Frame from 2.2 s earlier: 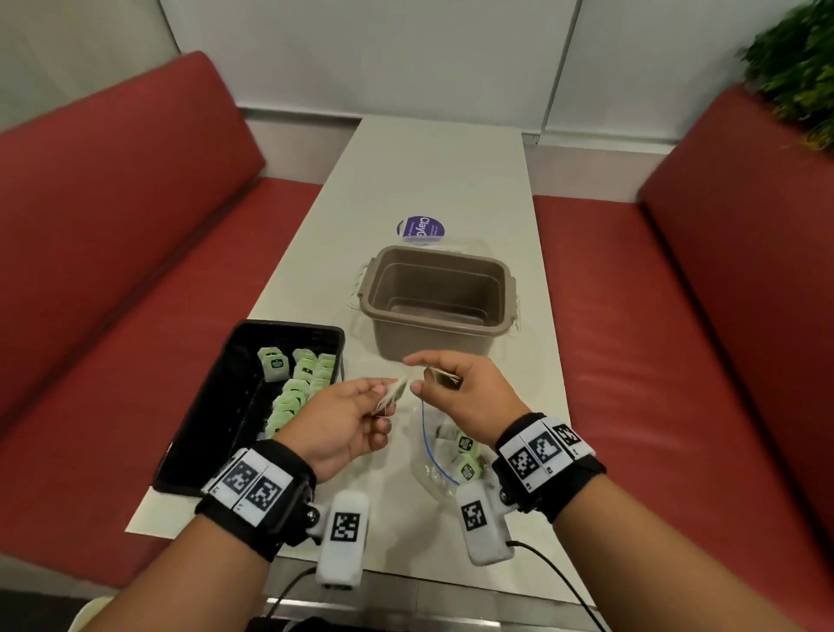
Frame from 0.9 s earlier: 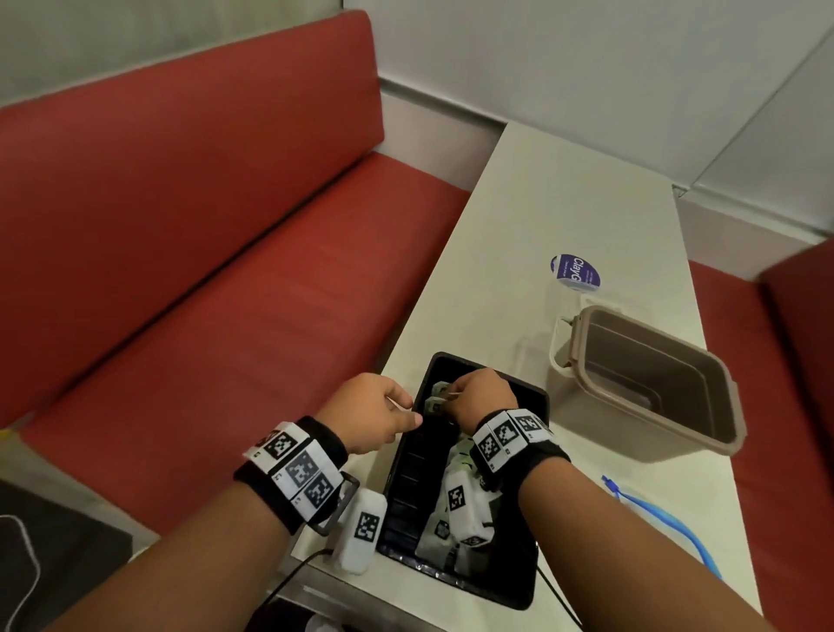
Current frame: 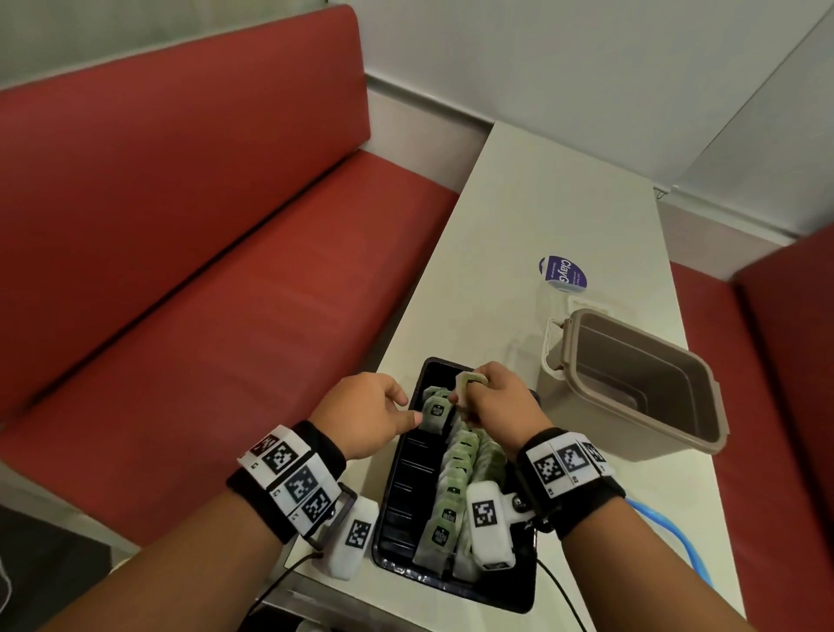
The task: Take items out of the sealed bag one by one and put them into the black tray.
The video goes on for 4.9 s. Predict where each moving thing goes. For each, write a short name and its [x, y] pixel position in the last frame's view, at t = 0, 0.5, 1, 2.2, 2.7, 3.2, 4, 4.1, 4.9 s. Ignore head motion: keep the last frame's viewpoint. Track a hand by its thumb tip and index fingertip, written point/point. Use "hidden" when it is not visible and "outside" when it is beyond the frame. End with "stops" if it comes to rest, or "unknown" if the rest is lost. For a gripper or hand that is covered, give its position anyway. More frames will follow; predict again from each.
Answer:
clear zip bag with blue seal: [665, 547] [665, 547] [665, 547] [672, 586] [639, 572] [643, 575] [651, 558] stops
small green and white sachet: [468, 387] [455, 389] [431, 404] [431, 417] [431, 417] [431, 417] [431, 417] [431, 417] hidden
small green and white sachet: hidden hidden hidden hidden hidden hidden [696, 550] [694, 543] [606, 427]
small green and white sachet: hidden hidden hidden hidden hidden hidden [666, 549] [663, 525] [576, 440]
left hand: [421, 412]/[408, 402] [449, 403]/[438, 400] [415, 409]/[407, 393] [666, 542]/[669, 542] [626, 561]/[615, 534] [632, 572]/[625, 556] [662, 528]/[671, 529] [677, 530]/[671, 508] [586, 452]/[573, 452]
right hand: [470, 392]/[466, 387] [446, 397]/[451, 394] [444, 411]/[440, 411] [661, 544]/[653, 540] [657, 602]/[648, 536] [657, 582]/[650, 550] [704, 538]/[711, 547] [701, 532]/[706, 540] [593, 429]/[604, 434]

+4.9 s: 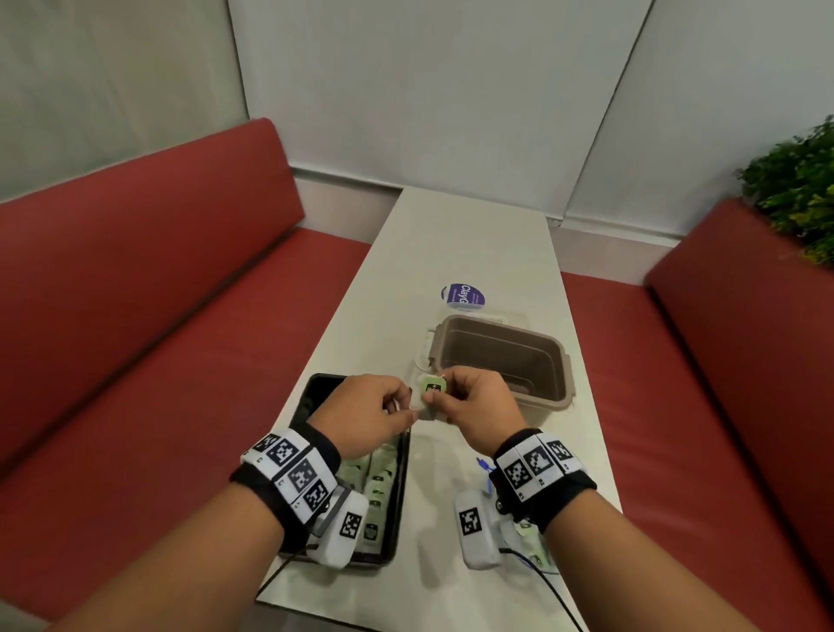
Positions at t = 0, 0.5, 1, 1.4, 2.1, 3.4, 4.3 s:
small green and white sachet: [431, 391] [321, 425] [326, 434] hidden hidden hidden hidden
small green and white sachet: [407, 405] [275, 383] [263, 395] [280, 404] [295, 418] hidden hidden
left hand: [416, 413]/[404, 414] [286, 404]/[282, 381] [272, 399]/[268, 398] [283, 401]/[277, 406] [297, 421]/[289, 417] [302, 422]/[294, 426] [475, 446]/[474, 435]
right hand: [424, 395]/[428, 396] [322, 422]/[322, 426] [343, 427]/[343, 428] [323, 443]/[333, 430] [332, 424]/[340, 419] [335, 422]/[342, 410] [507, 452]/[520, 439]

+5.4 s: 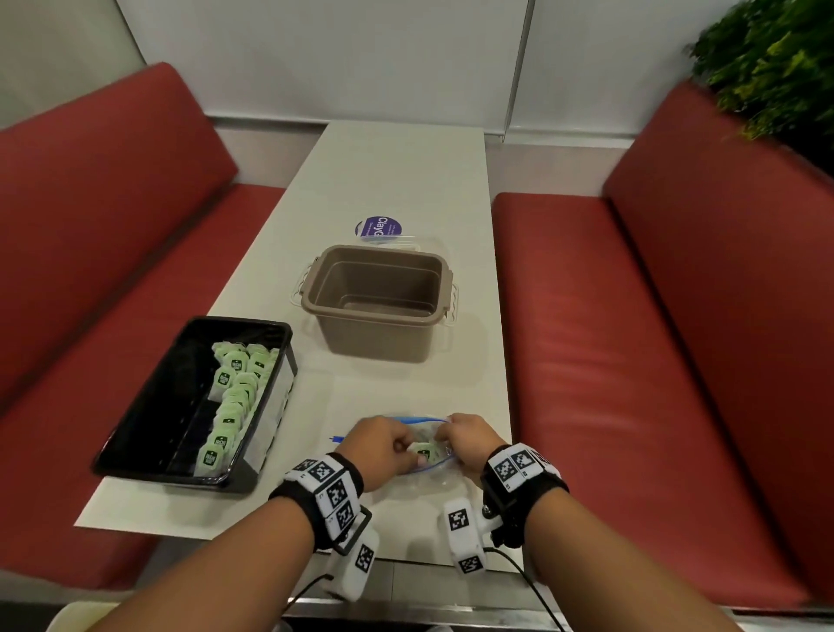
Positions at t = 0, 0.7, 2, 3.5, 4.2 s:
clear zip bag with blue seal: [422, 459] [425, 455] [280, 402] stops
small green and white sachet: [421, 452] [414, 422] [74, 330] [125, 381] [179, 379]
small green and white sachet: hidden hidden [183, 374] [206, 367] hidden
left hand: [423, 458]/[397, 457] [424, 426]/[417, 429] [89, 330]/[87, 327] [131, 377]/[128, 378] [153, 362]/[152, 351]
right hand: [432, 437]/[432, 436] [432, 427]/[433, 422] [190, 381]/[194, 375] [201, 383]/[222, 357] [178, 398]/[202, 380]

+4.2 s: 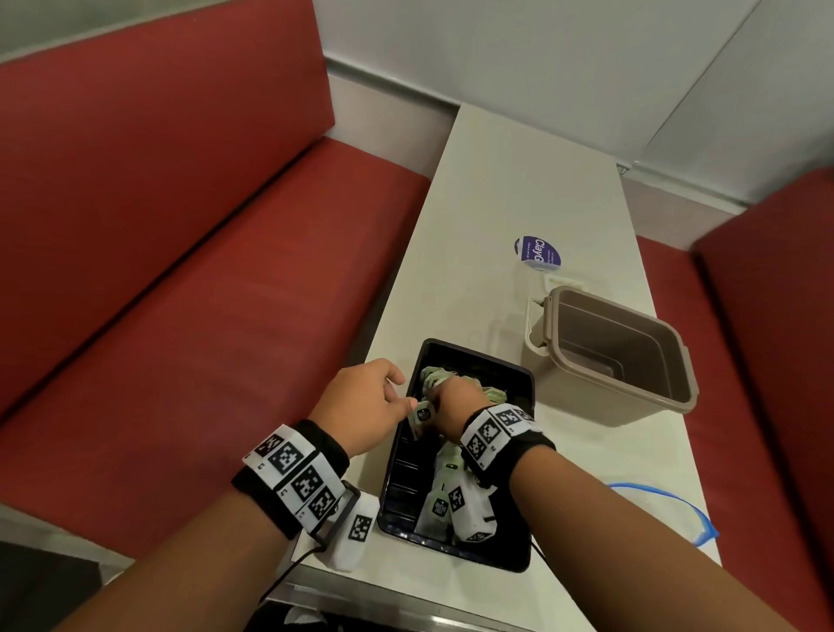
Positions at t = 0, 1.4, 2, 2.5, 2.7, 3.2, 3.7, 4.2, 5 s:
clear zip bag with blue seal: [662, 515] [662, 515] [670, 541] [661, 543] [671, 543] [699, 542] stops
small green and white sachet: hidden hidden hidden hidden hidden [713, 510] [724, 492] [684, 447] hidden
small green and white sachet: hidden hidden hidden hidden hidden hidden [688, 469] [646, 427] [544, 430]
left hand: [414, 397]/[404, 380] [551, 405]/[548, 394] [616, 511]/[611, 503] [616, 520]/[603, 503] [624, 505]/[612, 498] [683, 492]/[689, 488] [681, 478]/[686, 469] [639, 423]/[638, 418] [432, 420]/[438, 401]
right hand: [407, 433]/[428, 414] [590, 416]/[605, 418] [652, 551]/[661, 515] [643, 555]/[639, 497] [646, 550]/[639, 497] [676, 520]/[664, 489] [684, 471]/[683, 477] [617, 429]/[617, 426] [522, 445]/[532, 423]

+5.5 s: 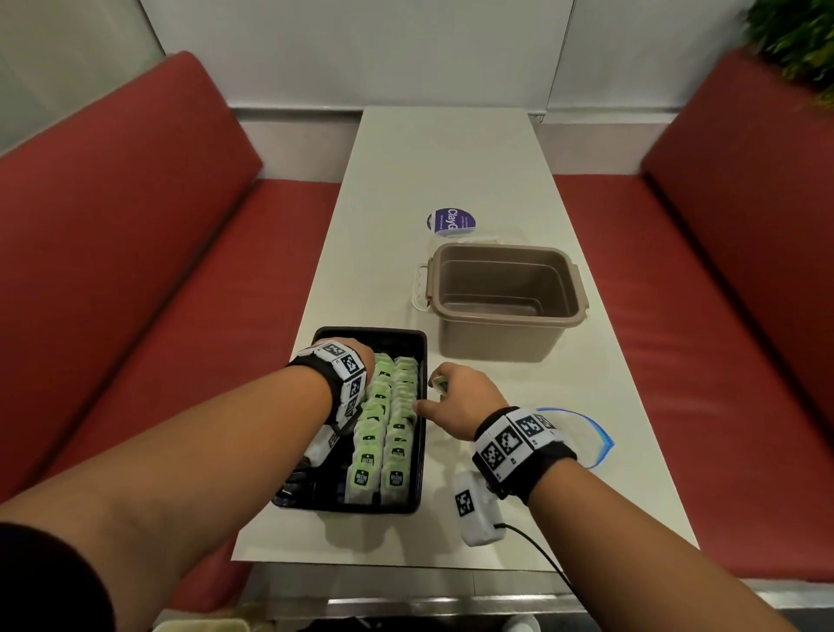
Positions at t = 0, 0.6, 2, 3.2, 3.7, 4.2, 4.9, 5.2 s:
clear zip bag with blue seal: [573, 439] [573, 439] [573, 439] [599, 454] [597, 469] [558, 467] [547, 430] [547, 430]
small green and white sachet: [439, 383] [410, 370] hidden hidden hidden hidden hidden hidden
small green and white sachet: hidden hidden hidden hidden [583, 446] [530, 382] [480, 369] [490, 387]
small green and white sachet: hidden hidden hidden hidden hidden [542, 453] [562, 427] [526, 391]
left hand: [344, 399]/[346, 384] [401, 382]/[408, 354] [343, 403]/[344, 384] [572, 459]/[558, 453] [586, 455]/[586, 436] [529, 402]/[534, 393] [483, 377]/[495, 363] [525, 399]/[511, 387]
right hand: [412, 401]/[430, 380] [407, 371]/[409, 374] [419, 389]/[420, 356] [595, 444]/[589, 432] [590, 451]/[589, 427] [544, 446]/[546, 444] [565, 425]/[551, 420] [518, 394]/[519, 389]

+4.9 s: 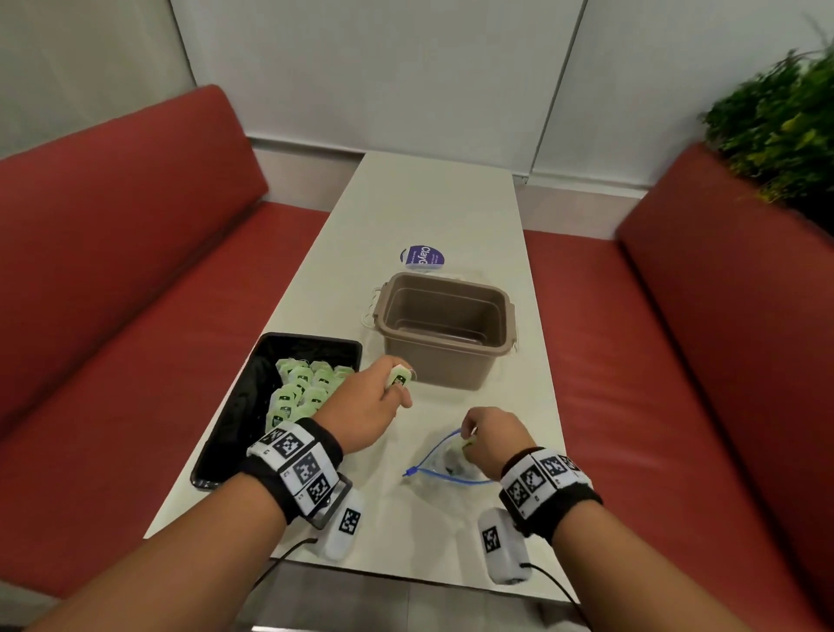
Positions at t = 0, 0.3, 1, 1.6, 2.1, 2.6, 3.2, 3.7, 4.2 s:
small green and white sachet: [399, 378] [402, 393] [201, 335] [206, 357] [236, 374] [243, 383] [234, 346] [242, 379] [212, 363]
small green and white sachet: [469, 442] [427, 396] [251, 416] [257, 422] hidden hidden [260, 415] stops
left hand: [401, 385]/[413, 374] [428, 405]/[423, 396] [208, 336]/[209, 341] [218, 356]/[214, 360] [242, 379]/[234, 384] [243, 392]/[236, 392] [246, 354]/[235, 356] [253, 362]/[250, 364] [218, 345]/[215, 349]
right hand: [476, 443]/[464, 436] [426, 403]/[426, 397] [262, 417]/[263, 408] [264, 427]/[278, 391] [278, 421]/[291, 397] [275, 401]/[285, 390] [238, 390]/[262, 366] [256, 405]/[270, 392] [276, 419]/[286, 376]

